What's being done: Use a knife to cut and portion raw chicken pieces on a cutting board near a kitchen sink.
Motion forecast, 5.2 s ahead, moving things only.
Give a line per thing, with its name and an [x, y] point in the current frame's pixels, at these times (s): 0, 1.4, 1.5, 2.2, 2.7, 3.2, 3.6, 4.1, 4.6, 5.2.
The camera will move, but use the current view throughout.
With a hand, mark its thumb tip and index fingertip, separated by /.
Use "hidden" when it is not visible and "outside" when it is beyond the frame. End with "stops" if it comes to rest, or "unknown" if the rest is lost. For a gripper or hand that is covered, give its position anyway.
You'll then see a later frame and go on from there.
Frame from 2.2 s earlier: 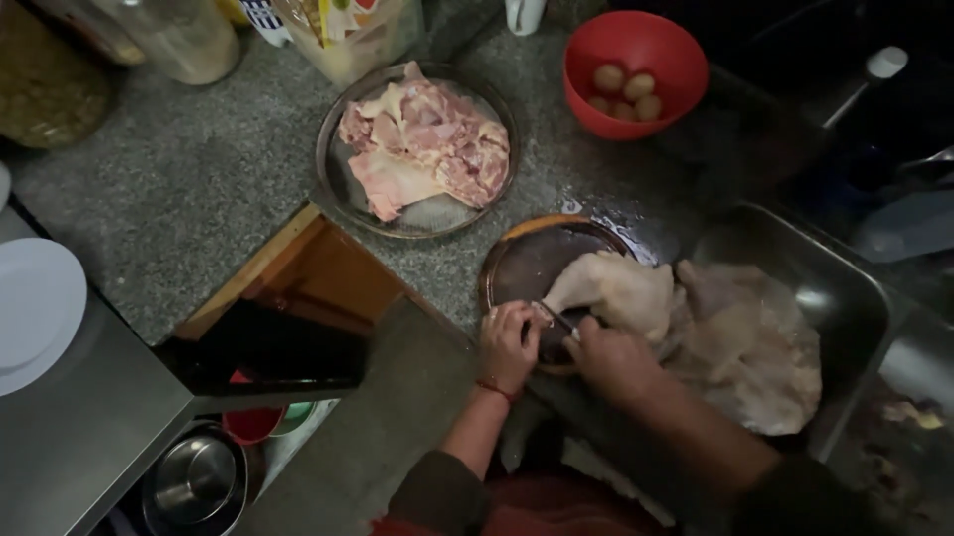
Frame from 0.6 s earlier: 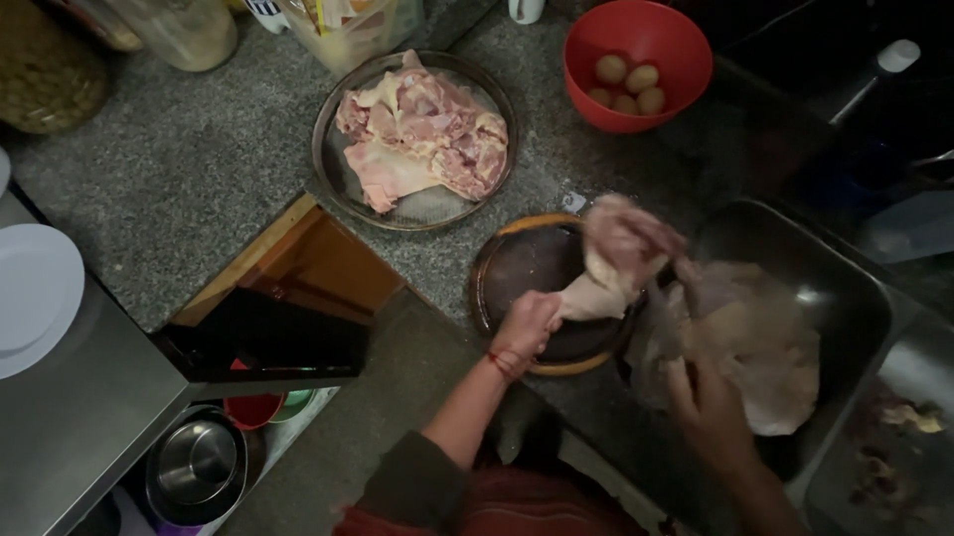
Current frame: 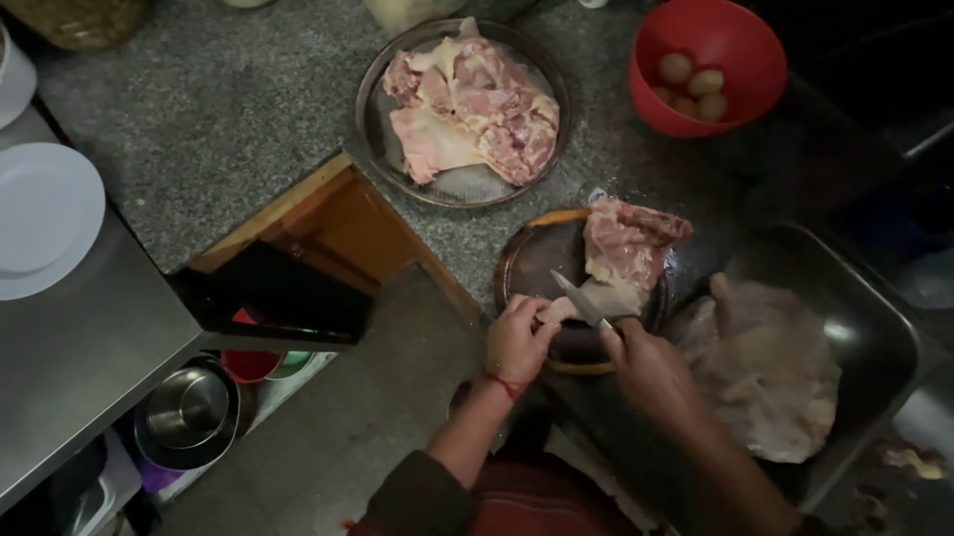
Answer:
kitchen knife: [587, 307] [567, 316] [563, 314] [567, 332] [572, 337] [604, 353] [570, 348] [578, 358] [634, 406] [704, 467]
small chicken leg bone tip: hidden hidden hidden hidden hidden [541, 308] [534, 318] [505, 312] [822, 499] hidden
left hand: [556, 324]/[547, 304] [621, 245]/[629, 184] [651, 200]/[645, 123] [580, 266]/[573, 229] [554, 324]/[547, 307] [541, 331]/[544, 302] [542, 328]/[537, 310] [510, 313]/[503, 312] [749, 529]/[783, 469] [596, 308]/[587, 291]
right hand: [606, 335]/[615, 329] [571, 341]/[589, 325] [570, 342]/[587, 329] [568, 343]/[582, 339] [575, 360]/[591, 360] [608, 388]/[630, 384] [574, 374]/[595, 372] [594, 396]/[612, 394] [651, 515]/[666, 504] [695, 480]/[702, 486]

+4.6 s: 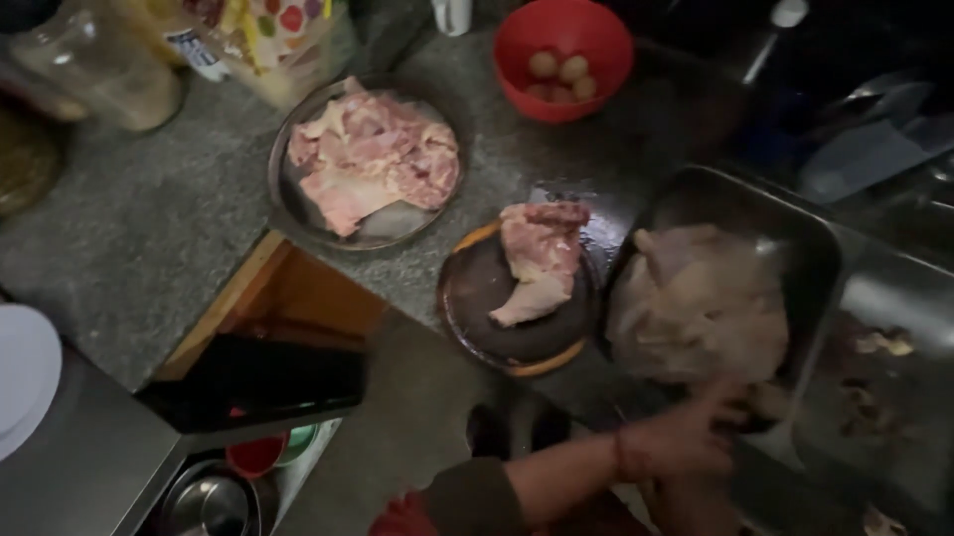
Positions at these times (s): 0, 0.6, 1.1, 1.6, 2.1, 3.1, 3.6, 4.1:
kitchen knife: [596, 371] [677, 407] [672, 448] [624, 332] [545, 304] [546, 322] [548, 337] [615, 340]
raw chicken leg quarter: [543, 261] [542, 255] [544, 265] [538, 280] [536, 283] [534, 289] stops
left hand: [711, 449]/[728, 384] [523, 293]/[513, 281] [559, 234]/[561, 214] [508, 281]/[487, 273] [493, 283]/[473, 261] [484, 283]/[470, 262] [484, 283]/[471, 265] [497, 282]/[463, 275]
right hand: [644, 469]/[656, 454] [671, 422]/[681, 426] [668, 460]/[674, 430] [631, 370]/[635, 364] [564, 328]/[570, 321] [550, 340]/[565, 336] [546, 353]/[563, 351] [616, 373]/[633, 374]

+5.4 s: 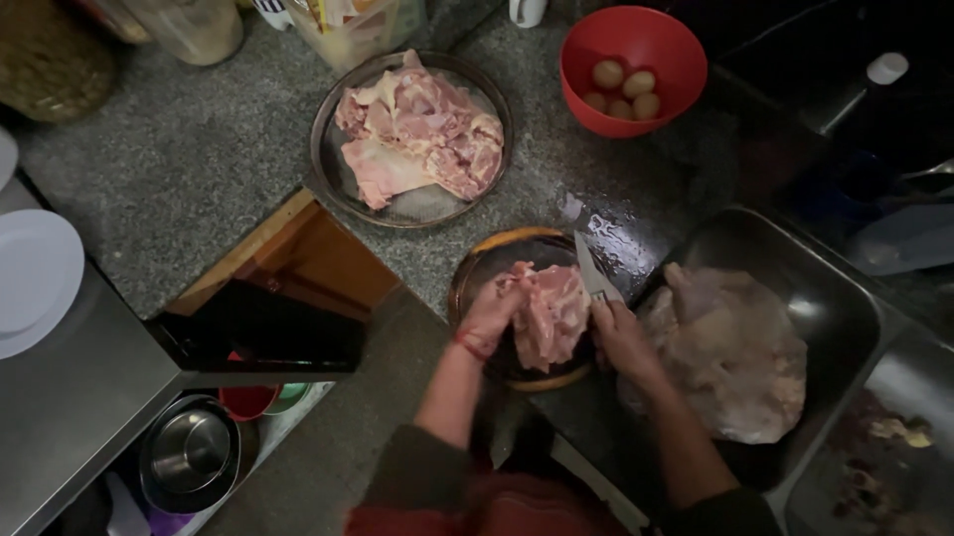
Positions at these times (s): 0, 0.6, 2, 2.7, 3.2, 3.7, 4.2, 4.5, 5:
kitchen knife: [595, 277] [601, 324] [534, 281] [531, 282] [581, 311] [587, 350] [594, 284] [617, 271] [543, 333]
raw chicken leg quarter: [552, 313] [503, 301] [503, 292] [505, 292] [509, 299] [509, 305] [539, 283] [541, 281] [541, 275]
left hand: [520, 281]/[532, 273] [475, 301]/[455, 278] [508, 300]/[499, 276] [514, 299]/[503, 275] [507, 300]/[490, 265] [473, 326]/[463, 293] [513, 308]/[503, 305] [504, 328]/[494, 310] [509, 331]/[504, 318]
right hand: [597, 303]/[592, 319] [598, 344]/[610, 336] [537, 311]/[559, 316] [534, 310]/[557, 311] [582, 354]/[605, 358] [608, 375]/[619, 378] [600, 304]/[606, 312] [624, 311]/[637, 310] [553, 367]/[571, 367]

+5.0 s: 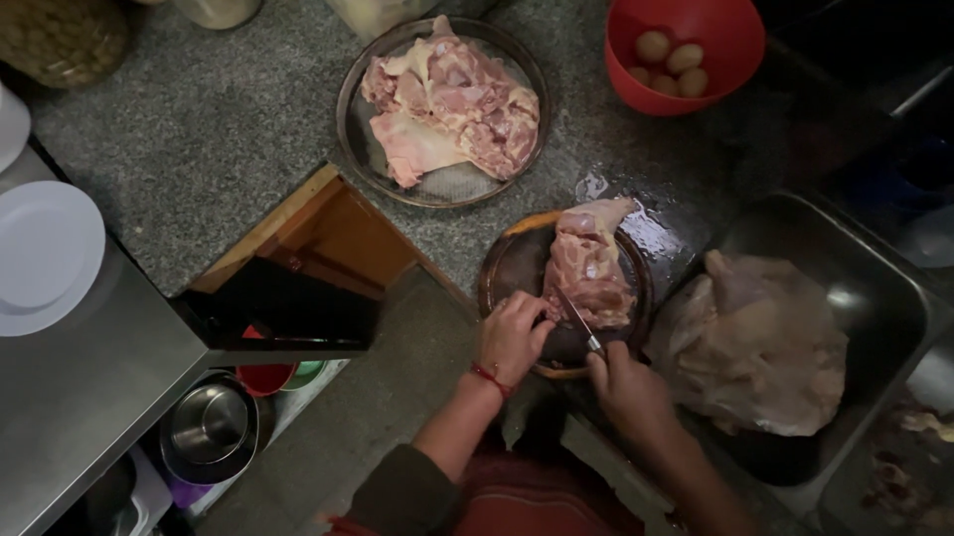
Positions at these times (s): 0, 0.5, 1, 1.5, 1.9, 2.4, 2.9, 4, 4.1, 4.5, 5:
kitchen knife: [581, 325] [569, 320] [573, 331] [560, 328] [565, 334] [559, 324] [562, 329] [561, 331] [560, 335] [553, 326] [550, 322]
raw chicken leg quarter: [590, 266] [585, 265] [583, 283] [583, 283] [583, 283] [562, 275] [551, 270] [554, 277] [553, 279] [544, 268] [544, 261]
left hand: [550, 323]/[546, 310] [542, 320]/[540, 315] [648, 275]/[658, 218] [664, 266]/[667, 183] [579, 269]/[570, 225] [541, 327]/[535, 314] [539, 328]/[533, 315] [535, 331]/[530, 315] [534, 332]/[530, 314] [530, 331]/[527, 319] [527, 330]/[523, 310]
right hand: [593, 360]/[610, 359] [575, 354]/[597, 352] [576, 359]/[598, 344] [567, 356]/[585, 353] [569, 359]/[588, 358] [566, 357]/[587, 354] [567, 362]/[591, 353] [563, 361]/[587, 359] [562, 361]/[587, 359] [558, 349]/[580, 333] [556, 356]/[581, 349]

